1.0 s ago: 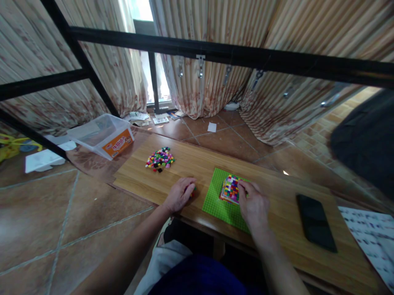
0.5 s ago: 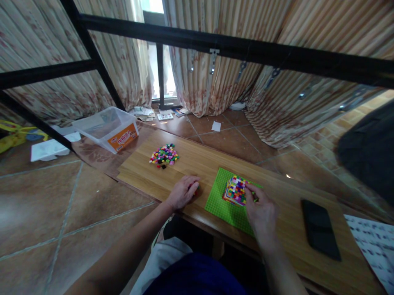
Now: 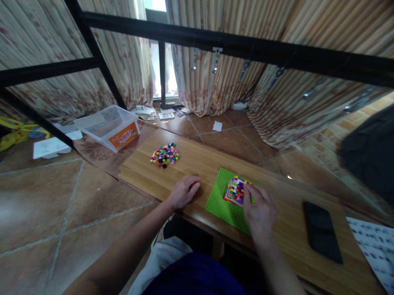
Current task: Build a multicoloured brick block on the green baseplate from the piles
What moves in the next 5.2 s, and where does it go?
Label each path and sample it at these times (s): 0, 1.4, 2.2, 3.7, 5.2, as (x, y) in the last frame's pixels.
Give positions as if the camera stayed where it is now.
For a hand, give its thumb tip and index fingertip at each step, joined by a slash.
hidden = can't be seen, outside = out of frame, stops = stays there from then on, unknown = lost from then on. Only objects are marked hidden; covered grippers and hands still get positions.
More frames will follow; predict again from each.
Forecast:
small red brick: hidden hidden (197, 192) (251, 188) (247, 187)
left hand: (199, 184)/(203, 181) (197, 182)/(203, 182) (193, 178)/(200, 178) stops
right hand: (246, 190)/(243, 186) (211, 212)/(205, 206) (198, 196)/(196, 195) (254, 190)/(252, 189) (248, 192)/(246, 188)

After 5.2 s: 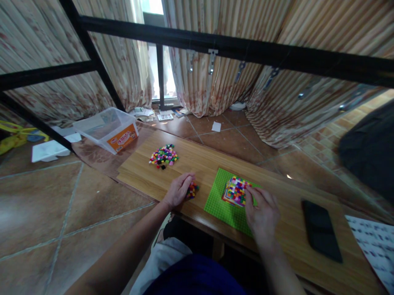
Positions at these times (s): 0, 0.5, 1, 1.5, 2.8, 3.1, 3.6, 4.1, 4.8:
small pale brick: hidden hidden hidden hidden (216, 196) (244, 198) (250, 188) stops
right hand: (247, 192)/(245, 188) (246, 192)/(243, 188) (249, 193)/(246, 187) (213, 208)/(209, 202) (215, 199)/(214, 193) (244, 199)/(245, 195) (251, 189)/(249, 188) (247, 189)/(247, 187) (250, 186)/(250, 184)

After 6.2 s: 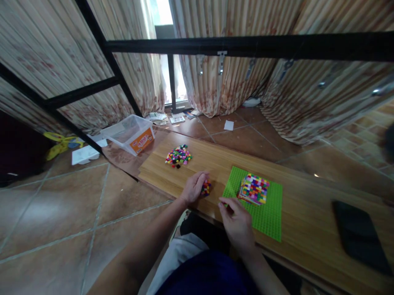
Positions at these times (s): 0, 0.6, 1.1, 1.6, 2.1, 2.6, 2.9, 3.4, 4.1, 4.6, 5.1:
small purple brick: hidden hidden (223, 196) (269, 190) (266, 186) (270, 186) (270, 185) (267, 183) hidden hidden hidden
right hand: (221, 204)/(217, 202) (207, 195)/(209, 196) (222, 198)/(220, 196) (272, 193)/(268, 190) (267, 186)/(266, 186) (271, 187)/(269, 186) (270, 185)/(269, 184) (269, 185)/(267, 183) (262, 187)/(260, 183) (210, 195)/(206, 193) (213, 198)/(207, 196)

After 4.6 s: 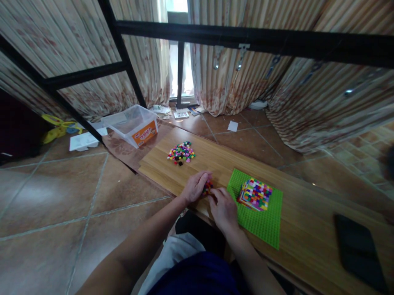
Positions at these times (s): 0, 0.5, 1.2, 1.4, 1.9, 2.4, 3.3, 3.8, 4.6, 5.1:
small yellow brick: hidden (211, 196) (276, 198) (270, 197) (270, 197) (271, 195) (275, 192) (269, 192) stops
right hand: (211, 196)/(207, 193) (214, 199)/(207, 196) (277, 200)/(274, 198) (271, 197)/(269, 196) (270, 197)/(269, 197) (273, 197)/(270, 194) (276, 193)/(275, 192) (270, 193)/(270, 192) (267, 192)/(270, 188) (267, 192)/(267, 186)

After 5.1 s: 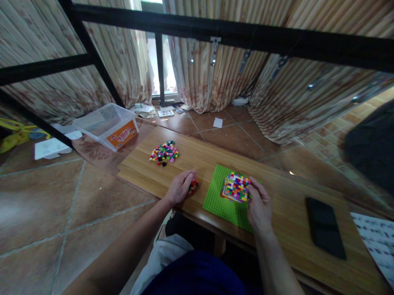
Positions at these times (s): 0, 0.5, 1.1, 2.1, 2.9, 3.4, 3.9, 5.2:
right hand: (248, 185)/(249, 179) (247, 185)/(248, 180) (260, 189)/(256, 183) (191, 197)/(188, 196) (247, 191)/(246, 190) (246, 188)/(244, 187) (244, 186)/(243, 186) (244, 193)/(243, 187)

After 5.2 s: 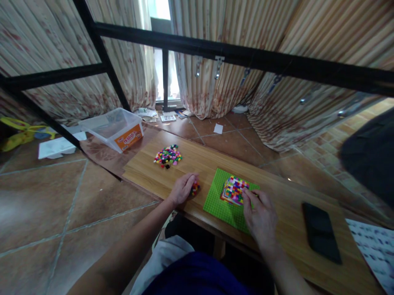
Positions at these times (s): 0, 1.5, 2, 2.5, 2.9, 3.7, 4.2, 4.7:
small dark green brick: hidden hidden (187, 190) (199, 185) (226, 185) (239, 181) hidden hidden
left hand: (195, 176)/(200, 177) (187, 182)/(190, 184) (185, 197)/(190, 193) (200, 186)/(201, 185) (229, 188)/(224, 184) (238, 187)/(239, 191) (236, 185)/(243, 182) (241, 181)/(241, 176)

